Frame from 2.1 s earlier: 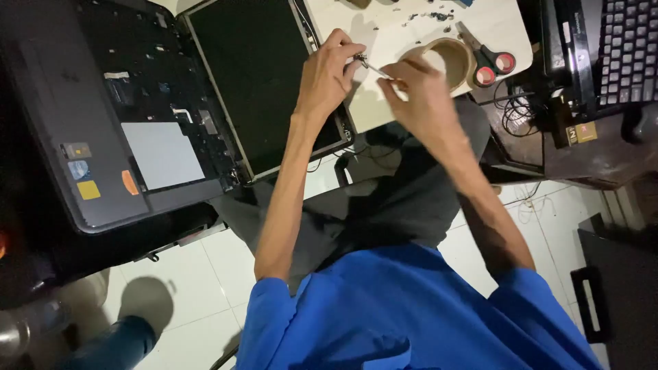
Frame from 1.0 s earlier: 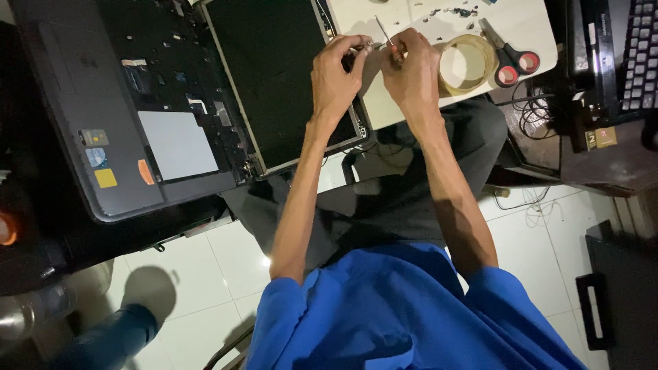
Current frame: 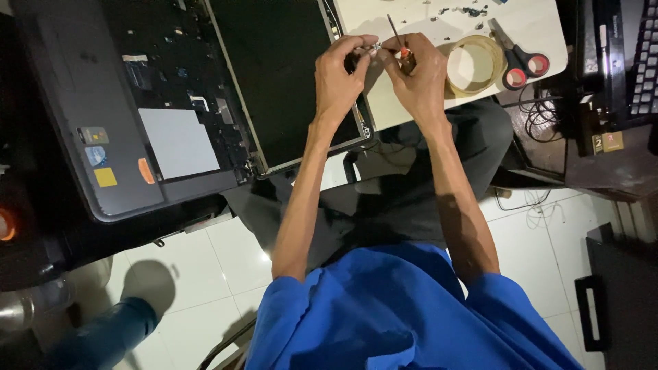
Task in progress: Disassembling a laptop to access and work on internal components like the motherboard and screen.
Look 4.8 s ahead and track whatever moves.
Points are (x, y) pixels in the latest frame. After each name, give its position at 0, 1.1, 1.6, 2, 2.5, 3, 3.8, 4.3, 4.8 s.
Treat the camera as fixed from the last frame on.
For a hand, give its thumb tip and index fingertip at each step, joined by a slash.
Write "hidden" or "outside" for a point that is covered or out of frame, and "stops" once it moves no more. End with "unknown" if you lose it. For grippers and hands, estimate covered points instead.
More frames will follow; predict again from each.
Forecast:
left hand: (369, 56)/(377, 40) (372, 59)/(375, 46) (376, 58)/(377, 47) (375, 61)/(376, 41) (377, 63)/(380, 53) (374, 58)/(376, 50) (379, 62)/(379, 52) stops

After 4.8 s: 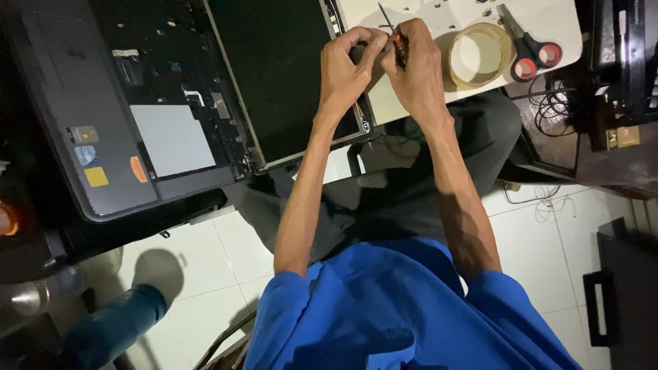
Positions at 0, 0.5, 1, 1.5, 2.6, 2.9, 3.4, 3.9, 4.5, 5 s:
orange-handled screwdriver: (397, 38) (400, 32) (404, 31) (403, 31) (407, 32) (404, 33) (385, 33) (382, 43) (382, 51) (380, 57)
small screw: (390, 37) (377, 33) (382, 34) (386, 36) (383, 35) (371, 34) (349, 20) (343, 21) (345, 34) (347, 48)
left hand: (383, 42)/(386, 42) (375, 39)/(379, 32) (383, 53)/(378, 44) (382, 46)/(388, 31) (379, 46)/(382, 38) (372, 45)/(371, 35) (347, 30)/(344, 17) (342, 31)/(344, 20) (342, 41)/(348, 37) (340, 52)/(339, 38)
right hand: (387, 47)/(398, 38) (393, 47)/(394, 42) (395, 43)/(394, 38) (392, 43)/(391, 38) (386, 41)/(388, 40) (388, 44)/(386, 27) (386, 43)/(386, 25) (383, 50)/(378, 36) (383, 59)/(376, 44) (381, 63)/(374, 46)

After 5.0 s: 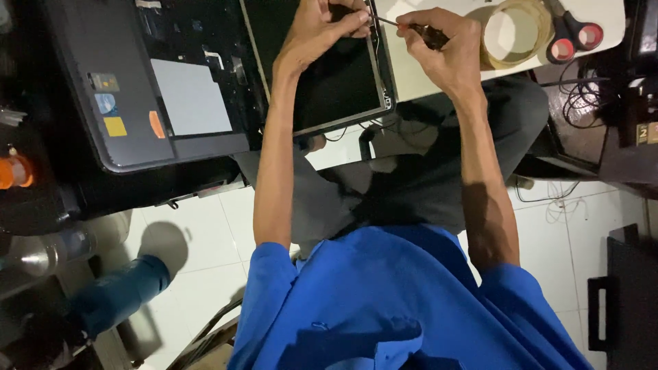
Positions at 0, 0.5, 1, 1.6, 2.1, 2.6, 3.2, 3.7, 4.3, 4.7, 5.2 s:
orange-handled screwdriver: (407, 28) (410, 24) (410, 21) (411, 6) (413, 25) (416, 54) (430, 55) (437, 78) (427, 111) (431, 109) (433, 100)
partly disassembled black laptop: (245, 48) (245, 48) (245, 48) (245, 48) (245, 48) (230, 26) (236, 22) (237, 23) (234, 11) (235, 9) (243, 51)
left hand: (365, 21)/(366, 6) (366, 18)/(365, 14) (374, 22)/outside (353, 82)/(358, 51) (341, 102)/(345, 84) (364, 92)/(375, 59) (381, 86)/(393, 51) (382, 83)/(398, 53) (382, 70)/(397, 33) (385, 72)/(399, 35) (364, 117)/(341, 81)
right hand: (408, 35)/(402, 15) (407, 26)/(403, 15) (405, 26)/(402, 15) (409, 11)/(408, 1) (407, 31)/(410, 32) (409, 68)/(417, 56) (405, 80)/(428, 63) (422, 94)/(437, 86) (426, 119)/(430, 103) (428, 115)/(430, 101) (428, 107)/(434, 97)

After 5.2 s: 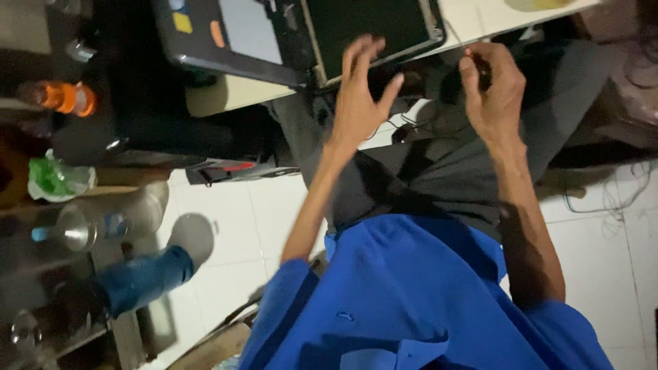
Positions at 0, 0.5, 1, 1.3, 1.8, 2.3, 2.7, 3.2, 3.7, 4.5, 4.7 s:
orange-handled screwdriver: (468, 52) (451, 46) (460, 50) (463, 51) (459, 53) (455, 55) (452, 54) (446, 47) (446, 47) (445, 45) (446, 41)
partly disassembled black laptop: (298, 14) (307, 29) outside outside stops
left hand: (401, 80)/(381, 43) (359, 107)/(322, 74) (348, 56)/(324, 30) (373, 49)/(354, 11) (401, 36)/(427, 5) (404, 33)/(425, 10) (410, 29)/(427, 10) (417, 26)/(429, 14) (430, 31)/(442, 14) (427, 33)/(447, 12) (424, 34)/(445, 9)
right hand: (463, 59)/(469, 50) (447, 51)/(453, 46) (458, 60)/(462, 45) (460, 61)/(463, 47) (457, 60)/(461, 45) (458, 66)/(459, 51) (456, 66)/(459, 52) (452, 60)/(455, 50) (448, 61)/(452, 57) (450, 55)/(455, 49) (450, 53)/(456, 45)

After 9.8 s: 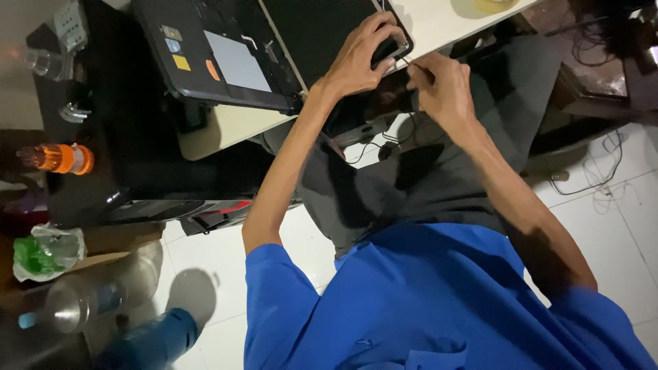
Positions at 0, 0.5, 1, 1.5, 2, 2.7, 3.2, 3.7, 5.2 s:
right hand: (415, 73)/(410, 69) (412, 83)/(412, 71) (411, 80)/(411, 67) (414, 70)/(406, 67) (409, 86)/(408, 73) (409, 78)/(409, 68) (410, 76)/(407, 66) stops

